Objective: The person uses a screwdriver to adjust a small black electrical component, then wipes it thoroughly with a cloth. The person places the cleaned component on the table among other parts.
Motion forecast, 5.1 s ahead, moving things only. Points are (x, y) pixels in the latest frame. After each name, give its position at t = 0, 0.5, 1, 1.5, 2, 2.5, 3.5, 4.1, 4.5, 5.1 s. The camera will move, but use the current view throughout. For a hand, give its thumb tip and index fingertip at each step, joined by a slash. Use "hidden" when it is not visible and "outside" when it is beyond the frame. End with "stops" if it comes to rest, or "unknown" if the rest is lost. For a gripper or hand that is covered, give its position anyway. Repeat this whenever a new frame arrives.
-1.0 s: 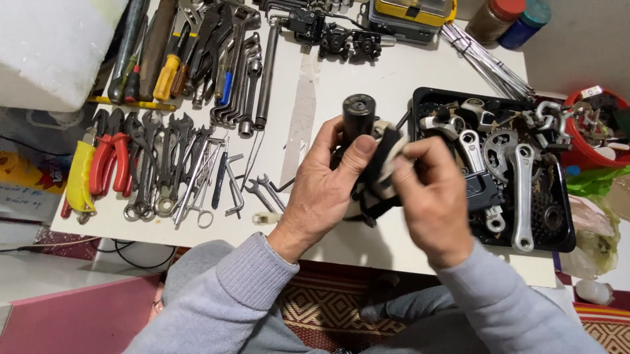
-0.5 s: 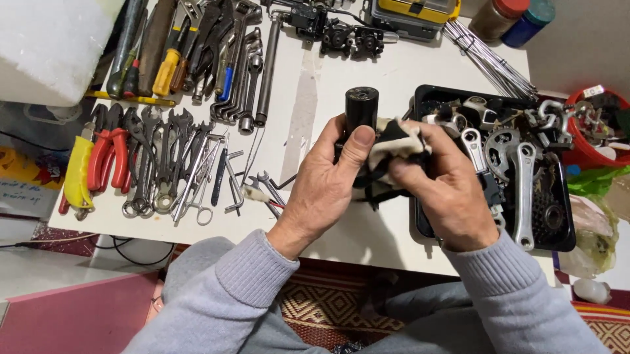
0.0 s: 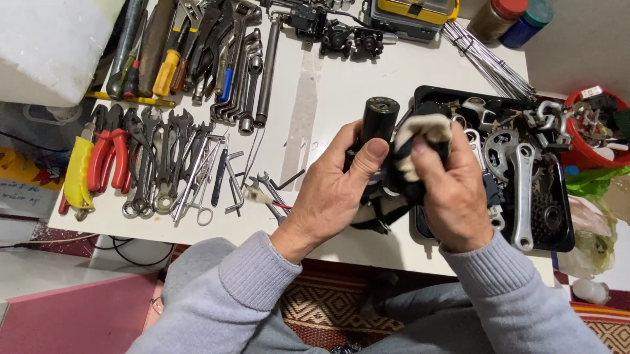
black and silver ignition switch with wire: (378, 138) (376, 150) (347, 150) (352, 146) (357, 144) (361, 139) (295, 64) (287, 30) outside (311, 2)
black and cream patterned cloth: (408, 162) (420, 159) (412, 163) (378, 229) (375, 236) (403, 229) (422, 211) (430, 201) stops
left hand: (378, 143)/(387, 122) (376, 140)/(384, 125) (354, 125)/(347, 138) (348, 121)/(347, 133) (351, 124)/(342, 132) (337, 127)/(323, 116) (281, 63)/(273, 64) (280, 17)/(255, 3) outside outside
right hand: (417, 141)/(405, 133) (423, 128)/(421, 126) (423, 135)/(408, 128) (342, 203)/(348, 180) (365, 196)/(362, 188) (398, 181)/(401, 178) (434, 154)/(419, 151) (445, 149)/(431, 146) (439, 155)/(426, 151) (433, 158)/(419, 157)

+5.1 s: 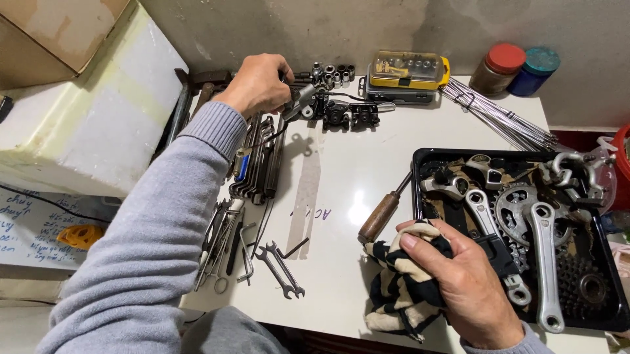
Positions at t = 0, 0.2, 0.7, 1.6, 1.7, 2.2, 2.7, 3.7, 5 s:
black and silver ignition switch with wire: (299, 101) (299, 105) (291, 119) hidden hidden hidden (299, 120) (294, 125) (290, 122)
black and cream patterned cloth: (405, 281) (403, 280) (396, 280) (393, 280) (394, 280) (391, 280) (389, 280) (389, 276) (385, 281)
left hand: (276, 96)/(294, 82) (299, 92)/(294, 90) (283, 105)/(295, 101) (287, 123)/(294, 121) (297, 132)/(298, 125) (300, 125)/(305, 117) (315, 122)/(292, 109) (298, 125)/(299, 125) (295, 134)/(284, 143)
right hand: (406, 238)/(397, 235) (403, 239)/(394, 237) (394, 242)/(388, 240) (387, 246)/(382, 245) (388, 245)/(383, 244) (386, 248)/(379, 244) (384, 249)/(380, 245) (383, 251)/(379, 245) (375, 260)/(372, 251)

